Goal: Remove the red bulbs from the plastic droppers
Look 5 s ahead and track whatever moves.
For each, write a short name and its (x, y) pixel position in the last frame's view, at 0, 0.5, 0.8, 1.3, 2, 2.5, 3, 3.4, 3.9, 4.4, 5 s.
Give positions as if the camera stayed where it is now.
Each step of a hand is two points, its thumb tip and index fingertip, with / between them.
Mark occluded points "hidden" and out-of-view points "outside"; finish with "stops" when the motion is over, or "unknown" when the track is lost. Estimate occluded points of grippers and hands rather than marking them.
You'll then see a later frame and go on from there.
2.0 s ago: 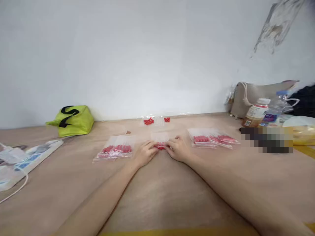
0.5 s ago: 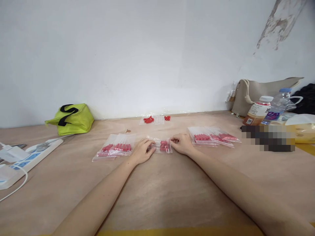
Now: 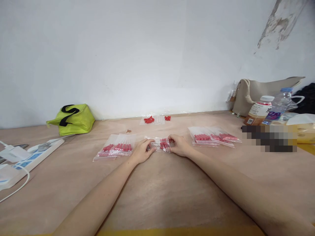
bunch of red-bulb droppers: hidden hidden hidden (168, 143) (173, 141) (187, 135) (183, 140) (186, 139) (186, 141) (188, 139) (190, 138)
right hand: (167, 149)/(168, 143) (168, 149)/(168, 145) (166, 149)/(169, 147) (172, 149)/(172, 146) (179, 141)/(176, 139) (188, 135)/(184, 135) (185, 144)/(184, 143) (187, 143)/(187, 140) (181, 140)/(183, 141) (173, 143)/(174, 146) (168, 149)/(170, 145)

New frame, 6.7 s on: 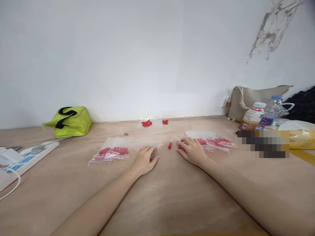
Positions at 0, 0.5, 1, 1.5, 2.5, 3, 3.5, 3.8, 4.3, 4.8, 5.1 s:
clear zip bag: (152, 149) (154, 144) (160, 143) (159, 143) (134, 137) (129, 141) stops
clear zip bag: (121, 148) (121, 148) (121, 148) (121, 148) (121, 148) (121, 150) (138, 156) (151, 160) (156, 145) stops
left hand: (159, 156)/(158, 149) (154, 156)/(162, 155) (157, 157)/(164, 155) (159, 158)/(163, 155) (129, 141)/(130, 142) (123, 156)/(125, 154) unknown
right hand: (179, 149)/(178, 143) (173, 142)/(173, 141) (185, 145)/(183, 141) (175, 141)/(176, 137) (175, 145)/(179, 146) (174, 147)/(176, 146) (177, 147)/(177, 148) (174, 151)/(174, 150) (168, 153)/(167, 154) (166, 155)/(164, 156) (166, 157)/(163, 159)

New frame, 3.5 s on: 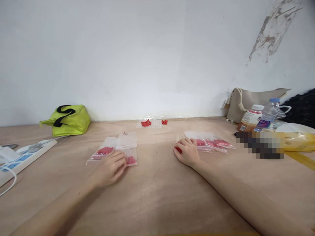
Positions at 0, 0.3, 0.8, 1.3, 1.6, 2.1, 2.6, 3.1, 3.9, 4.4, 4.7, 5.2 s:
clear zip bag: (137, 156) (150, 161) (155, 146) (154, 147) (156, 147) (157, 147) (156, 147) (161, 158) (158, 160) stops
right hand: (176, 148)/(176, 148) (173, 152)/(172, 151) (166, 153)/(165, 154) (165, 155)/(163, 156) (164, 157)/(162, 159) (165, 155)/(163, 157) (164, 156)/(163, 158) (171, 157)/(171, 159) (166, 159)/(164, 155) (168, 160)/(165, 155) (171, 165)/(165, 158) (170, 161)/(166, 151)

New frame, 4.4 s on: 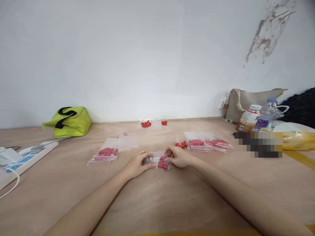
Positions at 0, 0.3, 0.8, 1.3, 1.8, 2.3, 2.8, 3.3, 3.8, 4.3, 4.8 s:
bunch of red-bulb droppers: (164, 156) (165, 158) (166, 153) (185, 133) (172, 139) (173, 143) stops
left hand: (155, 165)/(154, 157) (155, 165)/(154, 157) (152, 163)/(151, 155) (151, 163)/(150, 155) (151, 164)/(150, 155) (151, 164)/(150, 155) (151, 164)/(150, 155) (151, 163)/(152, 155) (151, 161)/(153, 153) (152, 160)/(151, 154) (151, 162)/(153, 150)
right hand: (168, 160)/(165, 155) (171, 164)/(165, 158) (170, 161)/(166, 151) (186, 130)/(187, 130) (170, 145)/(168, 144) (171, 149)/(172, 146) (171, 149)/(170, 146) (172, 150)/(170, 147) (163, 170)/(161, 162) (164, 169)/(158, 163) (165, 164)/(162, 157)

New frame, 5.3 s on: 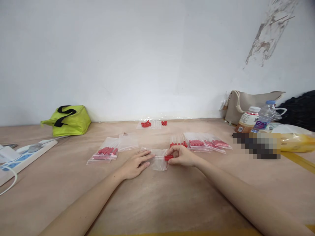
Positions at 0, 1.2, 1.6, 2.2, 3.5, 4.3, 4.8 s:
clear zip bag: (157, 159) (150, 158) (152, 158) (144, 150) hidden (126, 142) (126, 142)
clear zip bag: (108, 148) (108, 148) (108, 148) (108, 148) hidden (152, 151) (153, 152)
bunch of red-bulb droppers: (166, 157) (181, 145) (183, 144) stops
left hand: (149, 163)/(155, 155) (159, 168)/(161, 157) (148, 151)/(149, 148) (140, 142)/(141, 139) unknown
right hand: (170, 162)/(168, 156) (180, 142)/(180, 144) (180, 143)/(182, 145) (179, 143)/(181, 144) (174, 149)/(174, 147) (167, 156)/(167, 157) (166, 156)/(167, 157)

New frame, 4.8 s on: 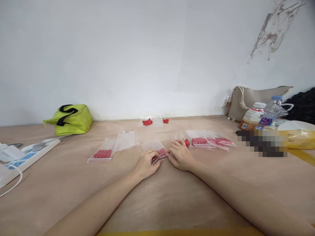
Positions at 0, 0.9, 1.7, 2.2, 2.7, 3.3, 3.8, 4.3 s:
clear zip bag: (155, 150) (155, 149) (153, 148) (154, 149) (153, 149) (158, 156) stops
left hand: (161, 159)/(162, 160) (161, 158)/(162, 159) (158, 155)/(160, 157) (158, 154)/(158, 158) (158, 155)/(158, 159) (154, 152)/(159, 149) (158, 164)/(160, 160) (157, 163)/(159, 158)
right hand: (168, 153)/(169, 155) (167, 157)/(163, 158) (162, 157)/(161, 159) (163, 155)/(161, 158) (162, 156)/(161, 159) (167, 158)/(167, 162) (169, 156)/(165, 151) (165, 162)/(163, 151)

